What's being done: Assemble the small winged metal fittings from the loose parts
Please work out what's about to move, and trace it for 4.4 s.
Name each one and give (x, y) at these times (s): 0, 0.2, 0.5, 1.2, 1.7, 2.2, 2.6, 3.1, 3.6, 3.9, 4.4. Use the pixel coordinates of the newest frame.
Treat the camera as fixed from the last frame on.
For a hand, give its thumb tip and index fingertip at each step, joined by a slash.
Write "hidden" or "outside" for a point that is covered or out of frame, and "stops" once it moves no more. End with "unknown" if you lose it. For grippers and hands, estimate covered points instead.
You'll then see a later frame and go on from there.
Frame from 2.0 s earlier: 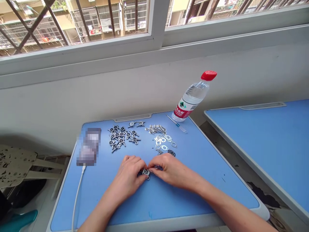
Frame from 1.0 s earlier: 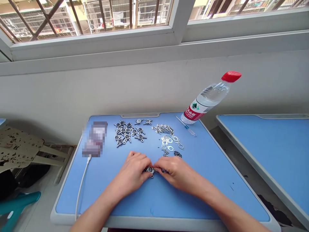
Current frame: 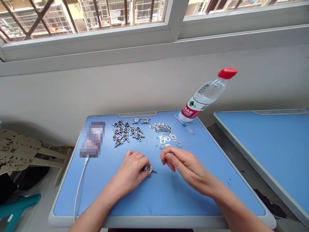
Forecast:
small thin screwdriver: hidden (170, 163) hidden hidden hidden hidden (156, 162) (155, 165) stops
right hand: (166, 154)/(163, 165) (163, 149)/(159, 162) (164, 152)/(161, 165) (159, 162)/(158, 172) (159, 161)/(158, 172) (157, 163)/(149, 167) (155, 164)/(146, 163) (158, 163)/(150, 161) (159, 158)/(157, 161) (162, 161)/(152, 161) (160, 164)/(148, 163)

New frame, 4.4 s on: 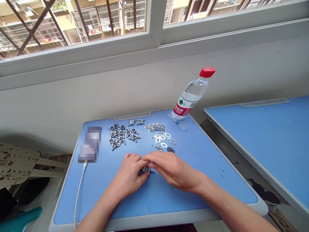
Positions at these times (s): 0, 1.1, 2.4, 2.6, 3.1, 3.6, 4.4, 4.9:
small winged metal fitting: (146, 169) (146, 169) (144, 164) stops
small thin screwdriver: (151, 164) (151, 165) (152, 160) stops
left hand: (145, 172)/(149, 172) (147, 172)/(148, 171) (142, 166)/(148, 160) (141, 166)/(148, 160) (146, 165)/(146, 161) stops
right hand: (153, 163)/(142, 163) (155, 160)/(145, 159) (154, 153)/(146, 148) (155, 153)/(146, 149) (157, 153)/(147, 151) (158, 154)/(148, 154) (153, 156)/(148, 156) (154, 154)/(149, 154)

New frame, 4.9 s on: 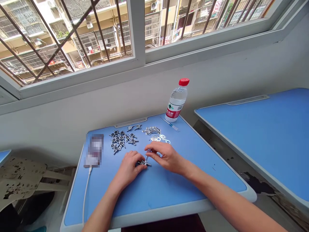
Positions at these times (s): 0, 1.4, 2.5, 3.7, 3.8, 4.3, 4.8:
right hand: (148, 152)/(145, 153) (149, 153)/(143, 152) (149, 151)/(141, 149) (146, 155)/(139, 155) (146, 155)/(139, 156) (145, 157)/(138, 161) (145, 156)/(136, 155)

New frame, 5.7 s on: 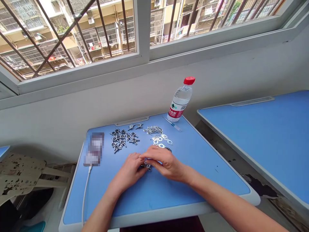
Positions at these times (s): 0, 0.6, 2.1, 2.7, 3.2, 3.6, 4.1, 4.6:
right hand: (147, 159)/(139, 159) (147, 159)/(141, 166) (149, 153)/(150, 157) (150, 155)/(146, 159) (150, 155)/(142, 153) (151, 151)/(149, 158) (151, 152)/(147, 155) (149, 152)/(148, 158)

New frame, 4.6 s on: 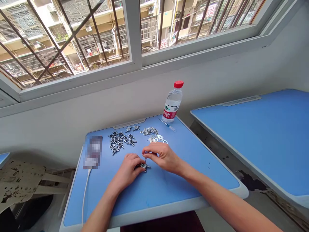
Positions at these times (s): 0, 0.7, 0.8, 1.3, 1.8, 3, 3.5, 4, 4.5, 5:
small winged metal fitting: (143, 166) (143, 167) (143, 167) (143, 167) (144, 168) (140, 163) (140, 159) stops
left hand: (145, 169)/(146, 166) (142, 170)/(144, 169) (143, 170)/(144, 169) (144, 168)/(144, 169) (145, 168)/(143, 170) (142, 167)/(144, 159) (137, 163)/(147, 162) (142, 164)/(142, 160) (140, 162)/(141, 160) (138, 161)/(140, 162)
right hand: (144, 152)/(144, 158) (142, 159)/(139, 162) (142, 159)/(139, 162) (143, 161)/(136, 165) (141, 159)/(137, 165) (151, 142)/(147, 141) (150, 145)/(148, 148) (143, 166)/(144, 163) (146, 159)/(147, 163) (146, 161)/(146, 165)

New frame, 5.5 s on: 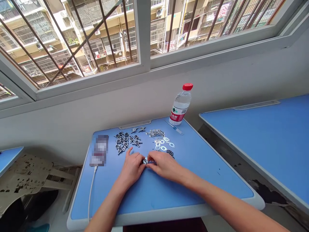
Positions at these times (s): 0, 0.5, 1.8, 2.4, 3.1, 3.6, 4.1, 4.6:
right hand: (148, 165)/(148, 163) (153, 162)/(150, 163) (149, 162)/(153, 165) (153, 170)/(151, 172) (149, 164)/(151, 160) (154, 161)/(153, 164) (158, 160)/(156, 166) (152, 158)/(151, 160)

